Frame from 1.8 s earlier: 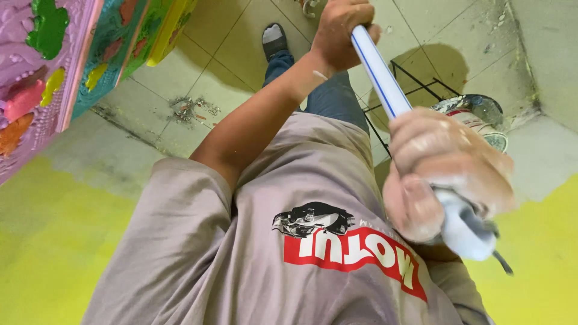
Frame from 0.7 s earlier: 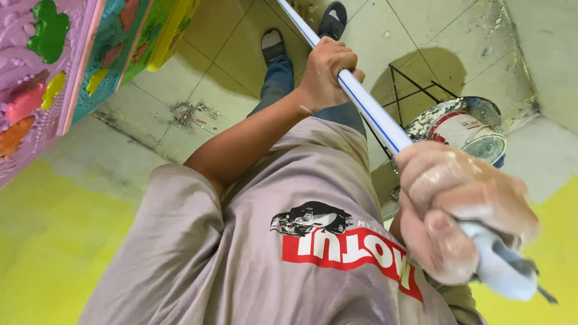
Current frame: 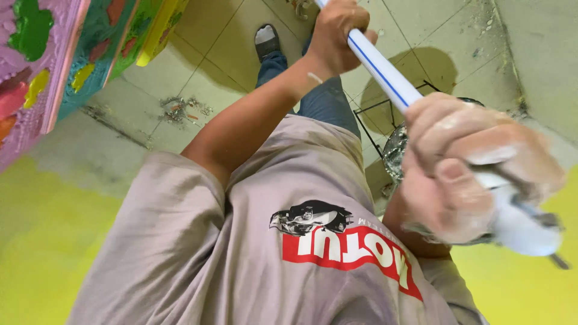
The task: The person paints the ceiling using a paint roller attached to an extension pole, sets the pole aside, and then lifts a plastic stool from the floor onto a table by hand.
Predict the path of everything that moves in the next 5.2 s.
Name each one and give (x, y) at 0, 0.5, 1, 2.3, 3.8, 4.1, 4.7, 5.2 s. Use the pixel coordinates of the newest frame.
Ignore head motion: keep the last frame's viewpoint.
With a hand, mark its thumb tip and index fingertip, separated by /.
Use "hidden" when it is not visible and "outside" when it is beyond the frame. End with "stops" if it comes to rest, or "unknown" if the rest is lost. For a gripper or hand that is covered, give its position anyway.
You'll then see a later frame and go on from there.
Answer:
broom with blue-striped white handle: (359, 42) (353, 85) (280, 12) (305, 101) (378, 106) (380, 75) (366, 162) (324, 151)
left hand: (369, 36)/(354, 36) (370, 73)/(353, 75) (310, 5)/(293, 18) (330, 85)/(315, 91) (388, 95)/(376, 92) (386, 58)/(373, 59) (368, 124)/(356, 132) (344, 127)/(334, 125)
right hand: (447, 161)/(452, 162) (472, 257)/(492, 258) (322, 141)/(333, 142) (362, 224)/(380, 217) (416, 242)/(452, 270) (440, 199)/(442, 196) (441, 320)/(442, 304) (331, 279)/(333, 263)

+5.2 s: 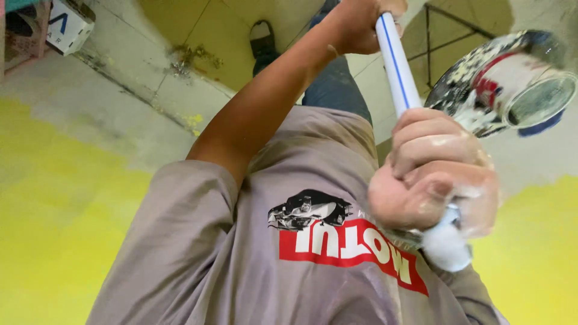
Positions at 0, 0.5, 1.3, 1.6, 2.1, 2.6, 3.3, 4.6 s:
broom with blue-striped white handle: (387, 27) (275, 134) (272, 100) (244, 137) (264, 155) (284, 94) (276, 73) (228, 101)
left hand: (399, 31)/(386, 26) (308, 114)/(292, 112) (315, 72)/(300, 74) (286, 106)/(274, 104) (308, 132)/(291, 129) (326, 66)/(313, 67) (324, 61)/(303, 60) (285, 56)/(277, 60)
right hand: (434, 187)/(421, 172) (258, 285)/(266, 270) (266, 243)/(278, 237) (239, 281)/(251, 266) (259, 297)/outside (291, 232)/(309, 222) (250, 208)/(273, 224) (197, 240)/(220, 231)

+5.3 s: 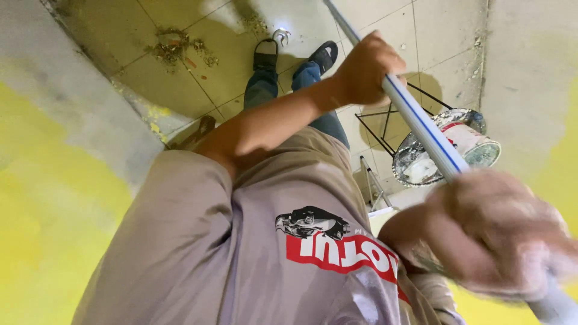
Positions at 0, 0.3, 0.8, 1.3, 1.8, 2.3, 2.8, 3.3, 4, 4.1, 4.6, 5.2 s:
broom with blue-striped white handle: (394, 87) (355, 66) (355, 110) (375, 95) (336, 116) (352, 103) (326, 150) (359, 172) (289, 192) (301, 188) (254, 145) (239, 189)
left hand: (398, 82)/(387, 86) (364, 61)/(345, 63) (363, 108)/(343, 106) (370, 95)/(358, 93) (333, 116)/(326, 113) (362, 97)/(346, 98) (327, 127)/(316, 129) (365, 143)/(353, 141) (305, 173)/(294, 170) (312, 170)/(302, 168) (278, 124)/(269, 124) (268, 160)/(254, 159)
right hand: (514, 238)/(493, 245) (471, 139)/(462, 147) (460, 254)/(483, 266) (503, 183)/(490, 189) (463, 210)/(456, 222) (445, 207)/(432, 209) (425, 243)/(418, 243) (404, 297)/(401, 291) (362, 313)/(360, 305) outside/(361, 323) (299, 240)/(304, 237) (263, 314)/(276, 324)

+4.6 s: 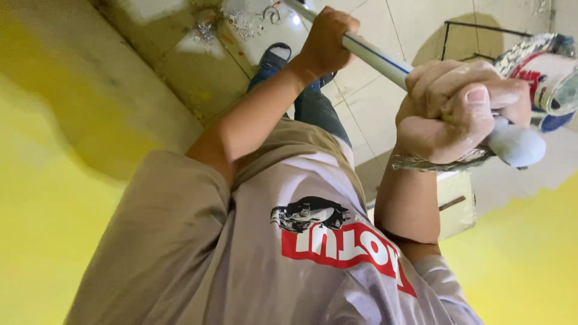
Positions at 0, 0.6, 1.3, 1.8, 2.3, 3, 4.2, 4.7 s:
broom with blue-striped white handle: (353, 43) (347, 87) (305, 73) (254, 57) (231, 92) (202, 113) (236, 167) (187, 179)
left hand: (360, 41)/(348, 44) (356, 79)/(339, 81) (321, 66)/(307, 71) (286, 31)/(277, 40) (265, 68)/(255, 82) (237, 80)/(230, 90) (239, 121)/(238, 124) (203, 126)/(202, 128)
right hand: (477, 96)/(472, 102) (452, 183)/(471, 198) (423, 109)/(425, 119) (300, 165)/(316, 158) (276, 173)/(294, 168) (217, 200)/(230, 193) (262, 235)/(270, 239) (199, 265)/(214, 261)

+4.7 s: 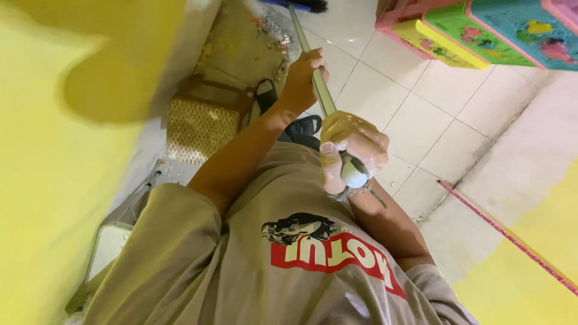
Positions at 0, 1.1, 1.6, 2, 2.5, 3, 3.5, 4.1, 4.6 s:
broom with blue-striped white handle: (319, 79) outside outside outside (345, 11) (323, 10) (341, 13) (381, 21) (321, 24)
left hand: (325, 68)/(323, 68) outside outside outside (351, 20)/(354, 18) (330, 11)/(333, 14) (349, 17)/(350, 9) (384, 31)/(391, 20) (330, 21)/(333, 13)
right hand: (327, 141)/(333, 153) (311, 11)/(317, 18) (379, 20)/(394, 21) outside (408, 67)/(427, 59) (378, 43)/(395, 20) (423, 81)/(441, 71) (495, 47)/(511, 39) (407, 62)/(419, 53)

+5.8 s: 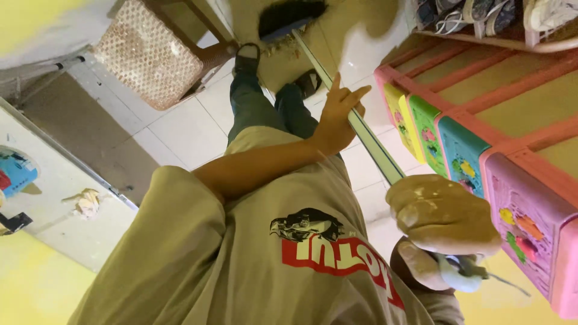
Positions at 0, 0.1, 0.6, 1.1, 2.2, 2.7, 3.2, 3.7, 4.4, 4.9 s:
broom with blue-striped white handle: (355, 119) (360, 123) (325, 146) (277, 159) (281, 162) (309, 136) (297, 153) (266, 138) (242, 96) (160, 35)
left hand: (358, 104)/(368, 84) (364, 112)/(375, 91) (341, 112)/(345, 97) (305, 121)/(297, 110) (304, 139)/(295, 131) (327, 115)/(320, 109) (325, 114)/(319, 107) (287, 112)/(275, 95) (262, 84)/(242, 72) (196, 24)/(176, 8)
right hand: (392, 260)/(409, 239) (406, 279)/(421, 255) outside/(383, 278) (356, 292)/(353, 273) (339, 264)/(369, 269) (404, 221)/(406, 220) (324, 281)/(340, 247) (255, 221)/(266, 189) (236, 108)/(222, 86) (110, 40)/(71, 2)

